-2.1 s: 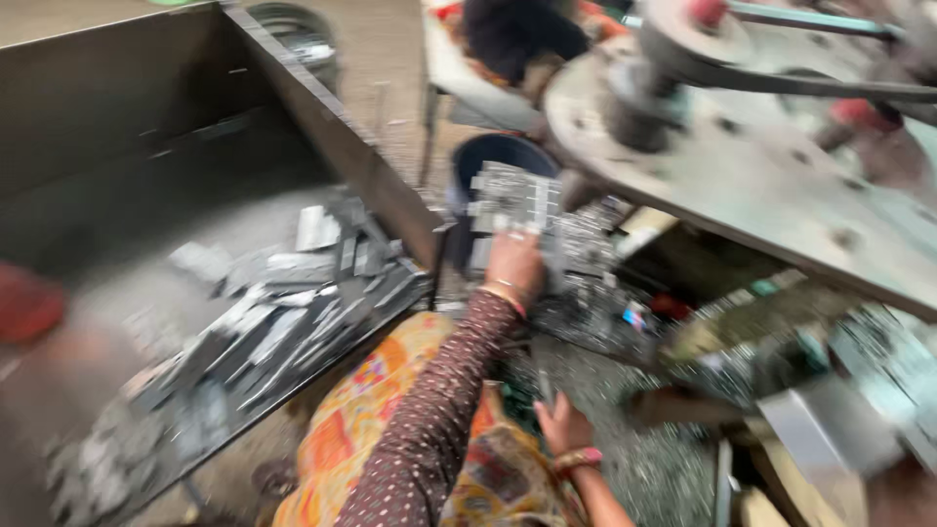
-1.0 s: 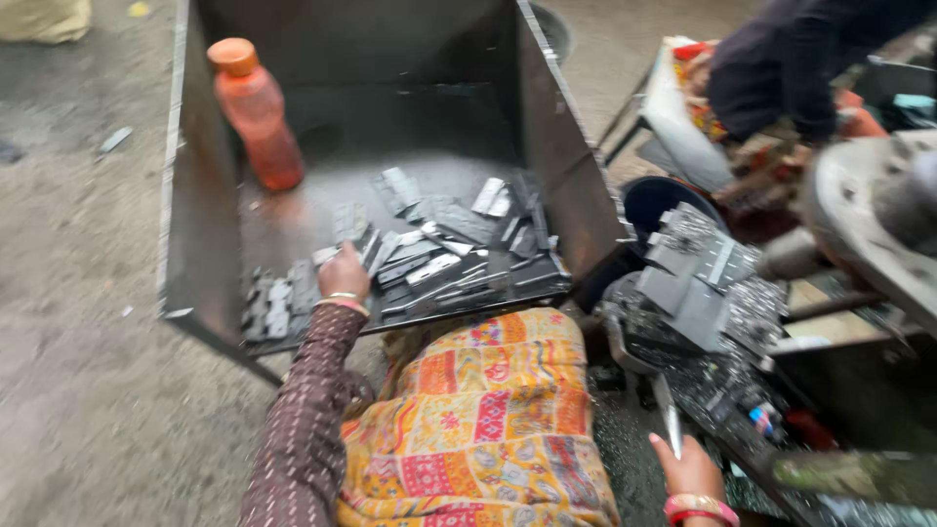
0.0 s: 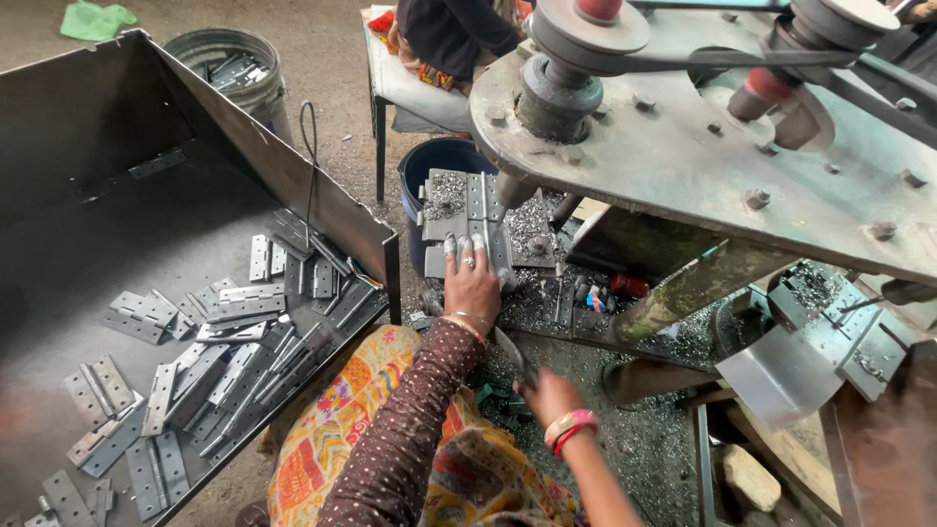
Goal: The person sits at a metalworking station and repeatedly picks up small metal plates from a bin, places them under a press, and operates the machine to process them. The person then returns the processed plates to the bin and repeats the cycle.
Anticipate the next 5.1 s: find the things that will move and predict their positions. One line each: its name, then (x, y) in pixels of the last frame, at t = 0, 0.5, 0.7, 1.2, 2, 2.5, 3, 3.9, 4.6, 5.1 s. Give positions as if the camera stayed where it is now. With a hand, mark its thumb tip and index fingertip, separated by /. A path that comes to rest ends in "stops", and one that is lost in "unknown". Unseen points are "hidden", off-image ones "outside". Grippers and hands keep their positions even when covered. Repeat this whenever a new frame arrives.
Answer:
metal lever handle: (512, 354) (524, 352) (516, 374) (516, 378) (522, 358) (527, 356) (524, 351) (519, 364) (521, 370) (527, 369)
steel hinge: (485, 198) (487, 179) (489, 178) hidden hidden hidden hidden hidden hidden hidden
steel hinge: (488, 247) (493, 230) (492, 228) (491, 222) (491, 230) (502, 244) (500, 255) (496, 230) (494, 219) (496, 199)
left hand: (489, 279)/(483, 258) (495, 263)/(491, 254) (494, 261)/(490, 249) (496, 255)/(490, 251) (491, 271)/(488, 264) (516, 274)/(511, 272) (491, 289)/(482, 259) (498, 252)/(493, 244) (500, 261)/(492, 261) (506, 262)/(500, 261)

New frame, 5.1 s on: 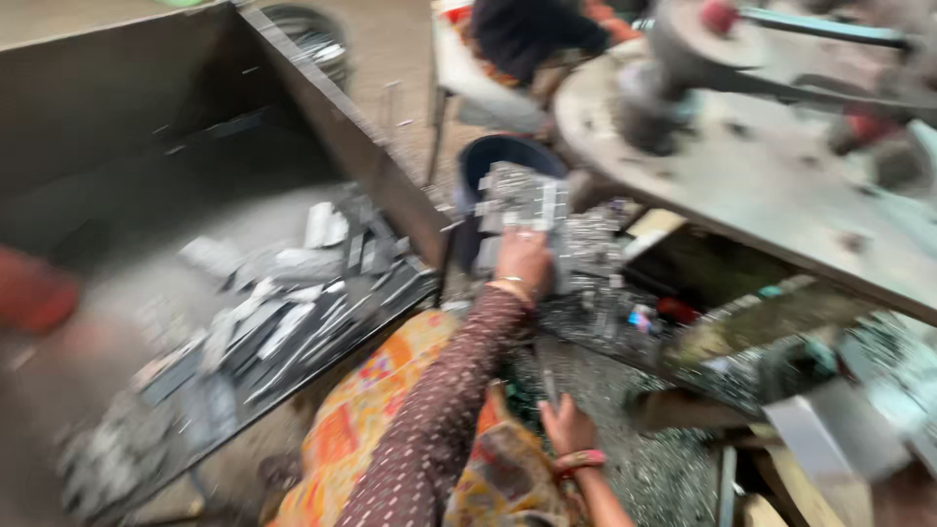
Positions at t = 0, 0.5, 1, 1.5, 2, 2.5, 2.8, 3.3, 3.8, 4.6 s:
metal lever handle: (548, 381) (584, 358) (593, 350) (580, 359) (556, 374) (555, 363) (554, 358) (543, 377) (542, 376) (537, 386)
steel hinge: (218, 340) (218, 340) (190, 361) (206, 335) (509, 266) (542, 268) (545, 257) (542, 250) (542, 237) (547, 212)
left hand: (545, 270)/(538, 269) (270, 345)/(260, 325) (234, 356)/(224, 328) (226, 325)/(210, 319) (484, 274)/(474, 260) (533, 283)/(518, 256) (537, 286)/(534, 258) (532, 273)/(536, 253) (532, 264)/(532, 257) (536, 245)/(532, 242)
right hand: (540, 404)/(556, 410) (580, 384)/(599, 398) (588, 377)/(607, 388) (571, 383)/(590, 392) (548, 395)/(567, 396) (547, 383)/(573, 388) (549, 384)/(575, 389) (541, 401)/(560, 406) (541, 400)/(559, 407) (535, 406)/(550, 411)

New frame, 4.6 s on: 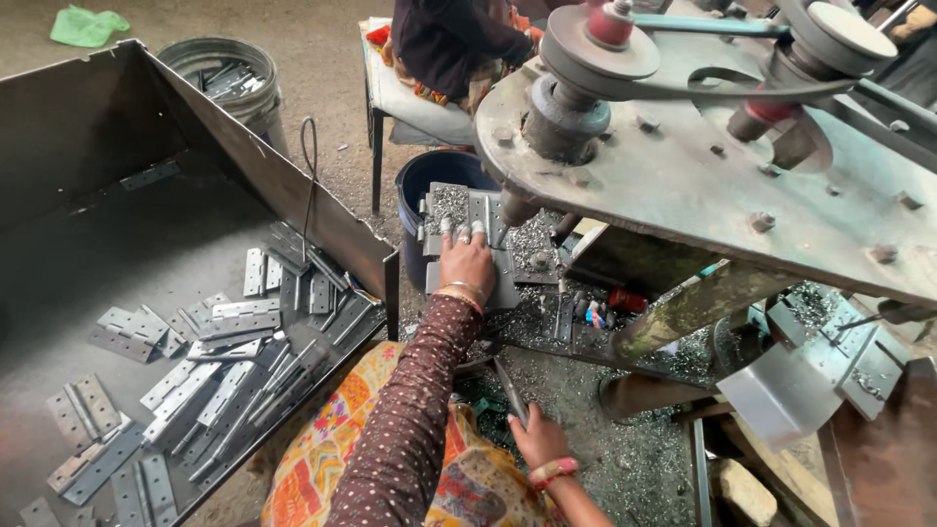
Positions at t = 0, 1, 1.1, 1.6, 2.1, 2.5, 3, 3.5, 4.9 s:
metal lever handle: (511, 392) (525, 368) (524, 370) (524, 369) (519, 385) (516, 378) (515, 390) (514, 383) (586, 311)
steel hinge: (488, 222) (486, 261) (476, 261) (499, 267) (494, 263) (495, 238) (493, 237) (487, 218) (497, 220)
left hand: (486, 253)/(482, 250) (484, 291)/(491, 265) (480, 286)/(477, 275) (499, 287)/(488, 262) (493, 280)/(486, 259) (492, 266)/(486, 249) (489, 278)/(484, 272) (491, 279)/(487, 265) (444, 373)/(442, 350)
right hand: (512, 413)/(528, 415) (520, 397)/(543, 395) (519, 393)/(542, 391) (520, 396)/(544, 394) (518, 410)/(536, 408) (511, 412)/(531, 409) (509, 418)/(526, 417) (510, 411)/(525, 406) (469, 396)/(471, 350)

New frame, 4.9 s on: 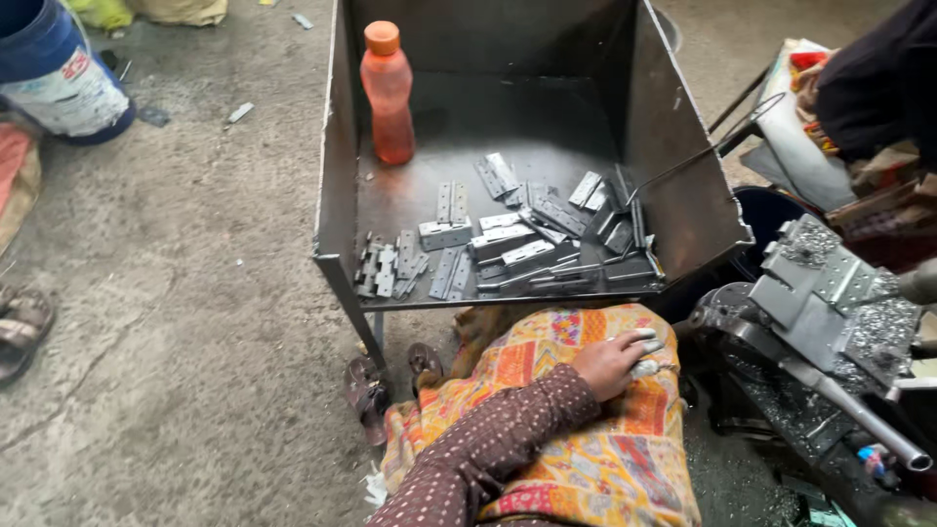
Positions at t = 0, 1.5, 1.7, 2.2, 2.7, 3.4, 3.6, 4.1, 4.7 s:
metal lever handle: (864, 419) (727, 423) (718, 425) (693, 422) (696, 427) (667, 440) (672, 441) (682, 440) (721, 424)
steel hinge: (842, 281) (842, 281) (842, 281) (842, 281) (846, 256) hidden hidden hidden hidden
steel hinge: (508, 233) (739, 276) (771, 318) (760, 318) (767, 302) (767, 294) (766, 298) (769, 286) (772, 334)
left hand: (634, 370)/(646, 352) (674, 293)/(687, 266) (728, 331)/(728, 303) (724, 341)/(717, 333) (729, 337)/(726, 329) (738, 322)/(728, 321) (732, 323)/(725, 323) (742, 309)/(732, 313) (772, 353)/(764, 348)
right hand: (663, 401)/(688, 368) (710, 461)/(736, 476) (698, 461)/(727, 475) (673, 454)/(691, 471) (669, 453)/(689, 477) (649, 456)/(661, 473) (653, 463)/(667, 484) (656, 455)/(669, 474) (728, 444)/(745, 446)

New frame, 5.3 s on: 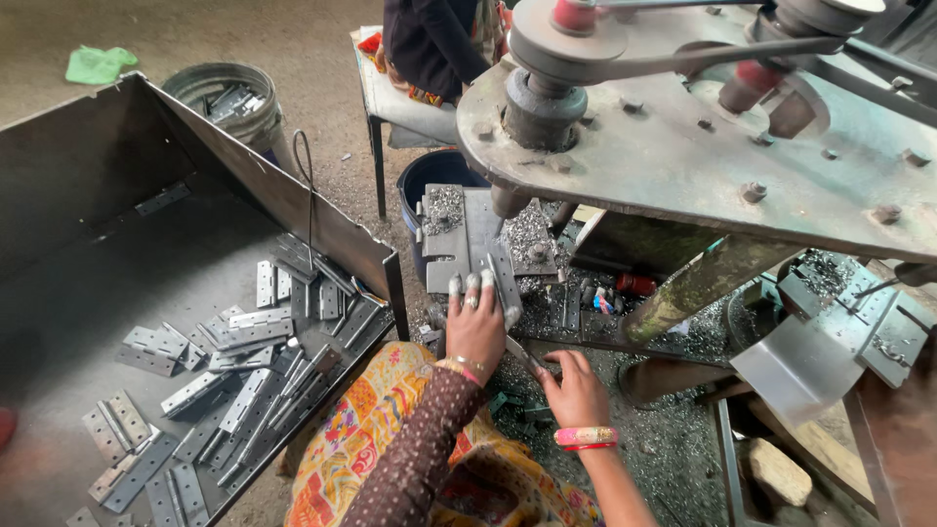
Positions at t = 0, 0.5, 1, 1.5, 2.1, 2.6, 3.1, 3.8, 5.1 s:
metal lever handle: (524, 359) (520, 379) (521, 388) (522, 393) (534, 379) (547, 346) (545, 344) (530, 358) (522, 381)
steel hinge: (496, 283) (483, 256) (483, 246) (482, 237) (491, 213) (481, 216) (481, 216) (481, 216) (477, 195)
steel hinge: (244, 400) (244, 400) (244, 400) (244, 400) (244, 400) (244, 400) (227, 383) (445, 274) (477, 242)
left hand: (499, 307)/(490, 289) (484, 290)/(480, 275) (492, 273)/(483, 268) (481, 281)/(479, 275) (497, 269)/(493, 271) (281, 381)/(262, 366) (281, 374)/(271, 366) (455, 290)/(461, 256) (496, 266)/(486, 270)
right hand: (541, 369)/(551, 358) (520, 407)/(538, 393) (520, 413)/(539, 404) (522, 413)/(539, 410) (532, 407)/(549, 407) (548, 367)/(568, 351) (546, 367)/(566, 354) (529, 382)/(549, 366) (525, 403)/(542, 395)

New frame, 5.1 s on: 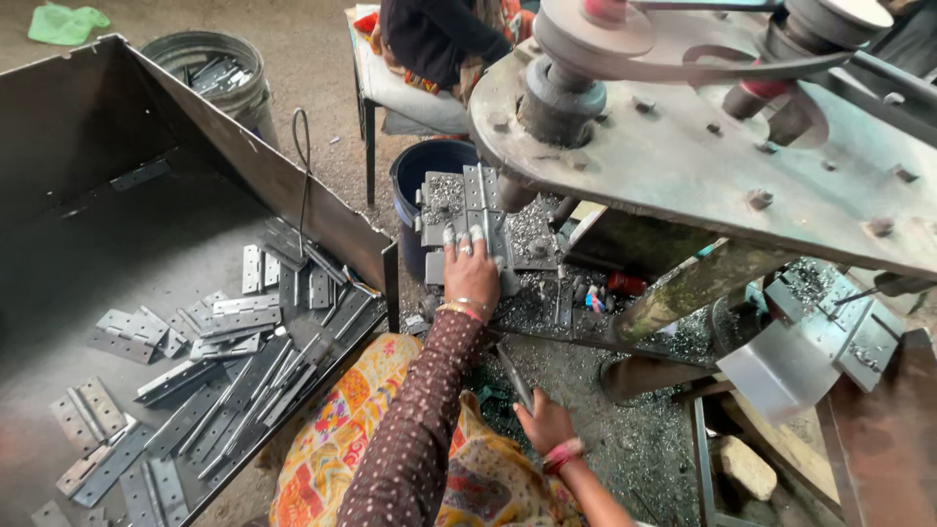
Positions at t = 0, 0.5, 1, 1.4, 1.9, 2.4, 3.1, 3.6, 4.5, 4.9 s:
metal lever handle: (515, 378) (516, 381) (515, 386) (517, 350) (519, 352) (525, 362) (517, 369) (515, 373) (517, 377) (539, 342)
steel hinge: (488, 237) (487, 227) (485, 214) (489, 247) (490, 253) (493, 277) (487, 250) (485, 238) (487, 209) (502, 198)
left hand: (498, 261)/(486, 265) (495, 253)/(486, 256) (484, 249)/(481, 250) (487, 291)/(479, 291) (508, 270)/(502, 269) (491, 305)/(479, 279) (494, 270)/(484, 255) (488, 261)/(485, 254) (495, 265)/(493, 261) (320, 333)/(311, 320)
right hand: (517, 400)/(534, 392) (517, 400)/(533, 397) (516, 403)/(532, 401) (532, 374)/(549, 361) (533, 367)/(547, 351) (534, 372)/(542, 360) (521, 399)/(540, 391) (517, 397)/(538, 395) (515, 398)/(533, 396) (543, 371)/(565, 376)

